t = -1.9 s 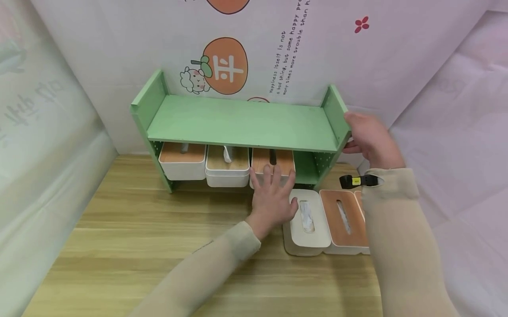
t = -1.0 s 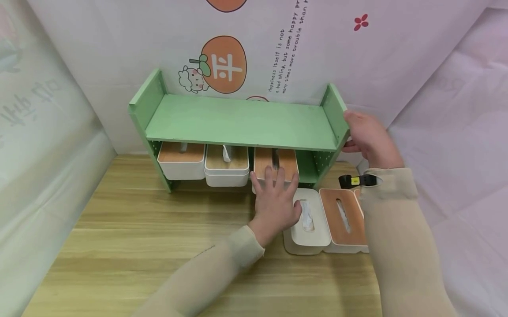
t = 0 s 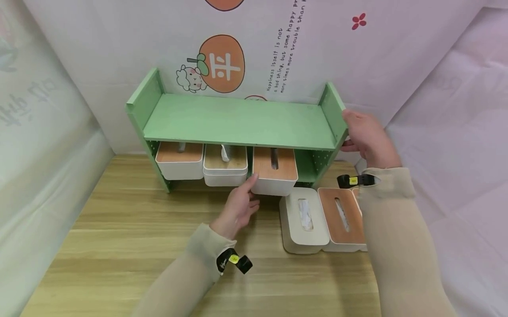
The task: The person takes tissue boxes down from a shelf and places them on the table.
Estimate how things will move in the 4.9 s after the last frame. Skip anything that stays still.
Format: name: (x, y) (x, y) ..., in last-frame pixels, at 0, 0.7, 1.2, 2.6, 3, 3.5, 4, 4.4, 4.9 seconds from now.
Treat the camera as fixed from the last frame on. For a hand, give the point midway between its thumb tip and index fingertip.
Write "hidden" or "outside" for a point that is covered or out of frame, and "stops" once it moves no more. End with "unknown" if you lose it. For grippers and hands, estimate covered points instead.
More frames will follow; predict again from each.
white tissue box with orange wooden lid: (275, 169) (274, 170) (274, 171) (268, 193) (259, 208) (226, 222) (197, 226) (192, 225) (190, 225)
left hand: (258, 179) (259, 176) (261, 174) (255, 204) (243, 216) (211, 232) (184, 237) (179, 239) (173, 236)

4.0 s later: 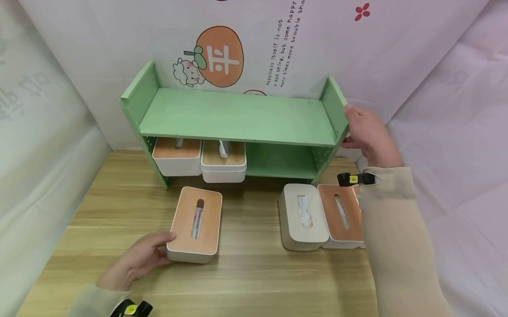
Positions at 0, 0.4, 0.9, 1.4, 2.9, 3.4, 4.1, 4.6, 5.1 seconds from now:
white tissue box with orange wooden lid: (195, 224) (190, 222) (188, 223) (188, 223) (222, 217) (231, 216) (251, 215) (265, 215) (267, 214)
left hand: (182, 235) (177, 236) (171, 233) (202, 234) (241, 229) (249, 230) (270, 230) (282, 231) (286, 231)

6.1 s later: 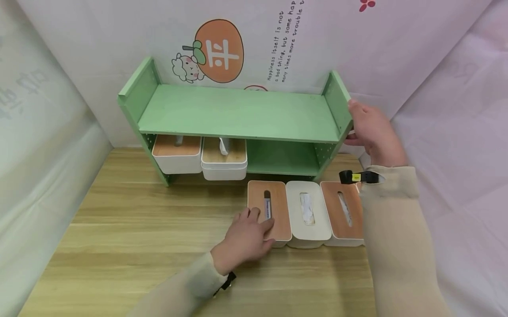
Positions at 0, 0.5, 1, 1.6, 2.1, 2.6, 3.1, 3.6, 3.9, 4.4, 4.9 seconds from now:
white tissue box with pale bamboo lid: (224, 156) (224, 156) (225, 156) (225, 157) (231, 158) (249, 160) (250, 161) (250, 161) (248, 162) stops
left hand: (278, 229) (255, 184) (251, 168) (251, 169) (257, 172) (271, 180) (253, 169) (232, 163) stops

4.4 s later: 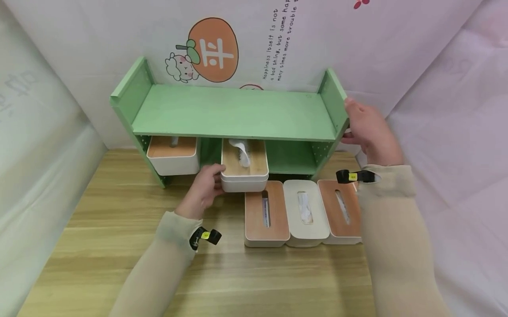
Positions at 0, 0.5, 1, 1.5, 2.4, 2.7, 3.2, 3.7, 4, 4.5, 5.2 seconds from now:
white tissue box with pale bamboo lid: (244, 163) (243, 164) (243, 166) (239, 173) (214, 200) (203, 209) (182, 217) (171, 220) (169, 221) (170, 220) (180, 215)
left hand: (227, 167) (228, 165) (228, 168) (224, 176) (196, 202) (185, 210) (165, 221) (154, 225) (154, 225) (175, 244) (187, 238)

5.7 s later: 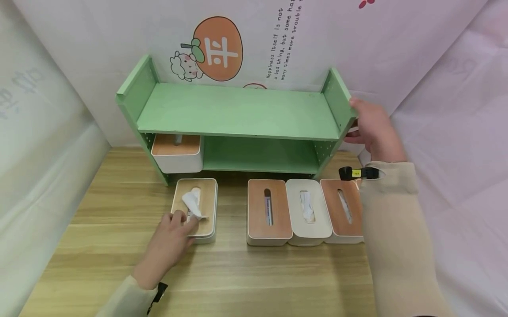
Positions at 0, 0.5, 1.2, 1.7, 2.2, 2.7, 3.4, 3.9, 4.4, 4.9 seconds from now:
white tissue box with pale bamboo lid: (194, 210) (204, 209) (217, 210) (224, 211) stops
white tissue box with orange wooden lid: (177, 150) (177, 150) (177, 150) (177, 150) (177, 150) (177, 150) (177, 150) (178, 151) (204, 155) (209, 156)
left hand: (200, 231) (210, 231) (223, 232) (229, 232) (232, 233) (235, 235) (202, 180) (203, 158) (226, 167) (234, 169)

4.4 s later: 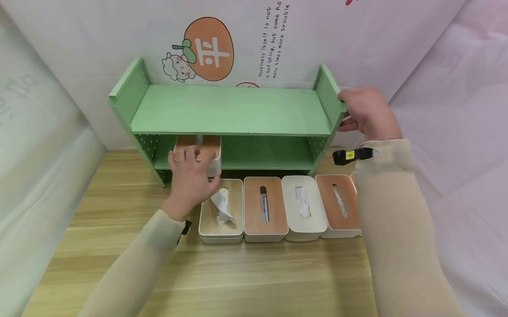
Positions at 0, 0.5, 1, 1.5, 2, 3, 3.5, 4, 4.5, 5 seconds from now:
white tissue box with orange wooden lid: (198, 154) (203, 155) (205, 157) (206, 158) (205, 158) (203, 160) (200, 163) (193, 168) (181, 180) (168, 195)
left hand: (220, 165) (227, 167) (229, 172) (229, 174) (197, 160) (189, 162) (185, 165) (179, 173) (165, 188) (149, 204)

